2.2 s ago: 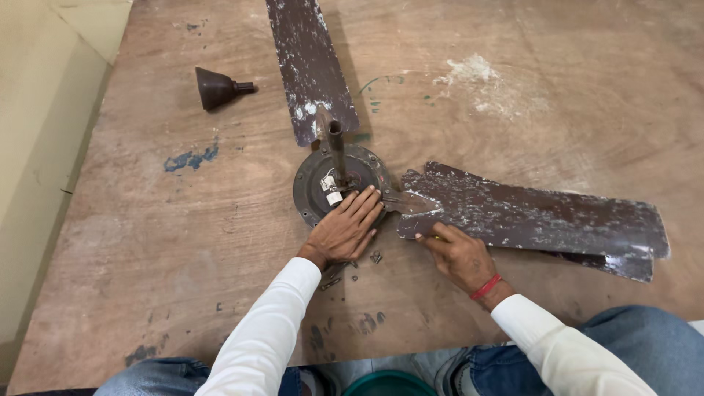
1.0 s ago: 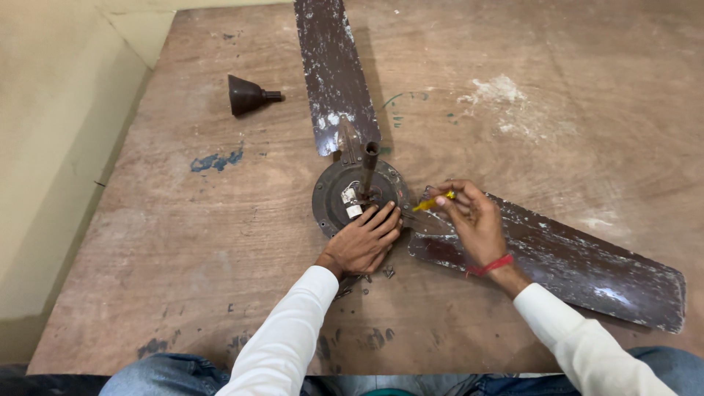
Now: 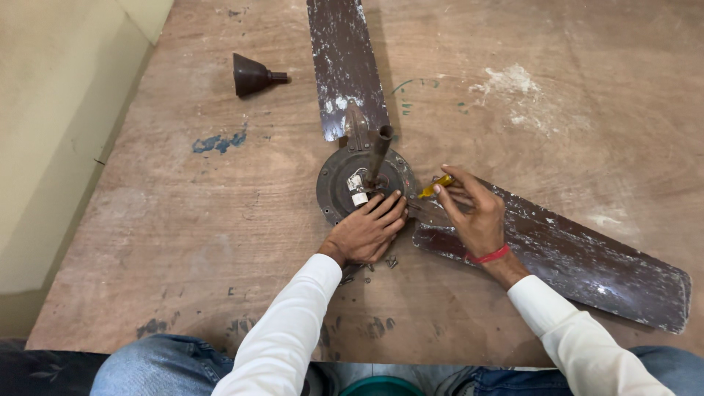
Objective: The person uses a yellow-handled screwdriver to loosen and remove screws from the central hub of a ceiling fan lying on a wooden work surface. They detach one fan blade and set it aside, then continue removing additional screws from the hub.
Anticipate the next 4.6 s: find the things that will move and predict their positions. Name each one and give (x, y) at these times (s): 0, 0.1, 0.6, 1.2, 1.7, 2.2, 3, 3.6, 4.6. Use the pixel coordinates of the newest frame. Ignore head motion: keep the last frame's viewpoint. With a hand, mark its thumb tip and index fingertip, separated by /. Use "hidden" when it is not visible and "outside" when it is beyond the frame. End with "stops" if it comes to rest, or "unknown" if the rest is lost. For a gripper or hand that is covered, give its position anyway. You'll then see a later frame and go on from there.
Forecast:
right hand: (439, 189)/(444, 165) (438, 190)/(443, 168) (436, 191)/(442, 173) (437, 188)/(444, 174) (426, 195)/(434, 183) (435, 193)/(431, 180) (425, 196)/(423, 173) (433, 193)/(428, 173) (435, 190)/(435, 175)

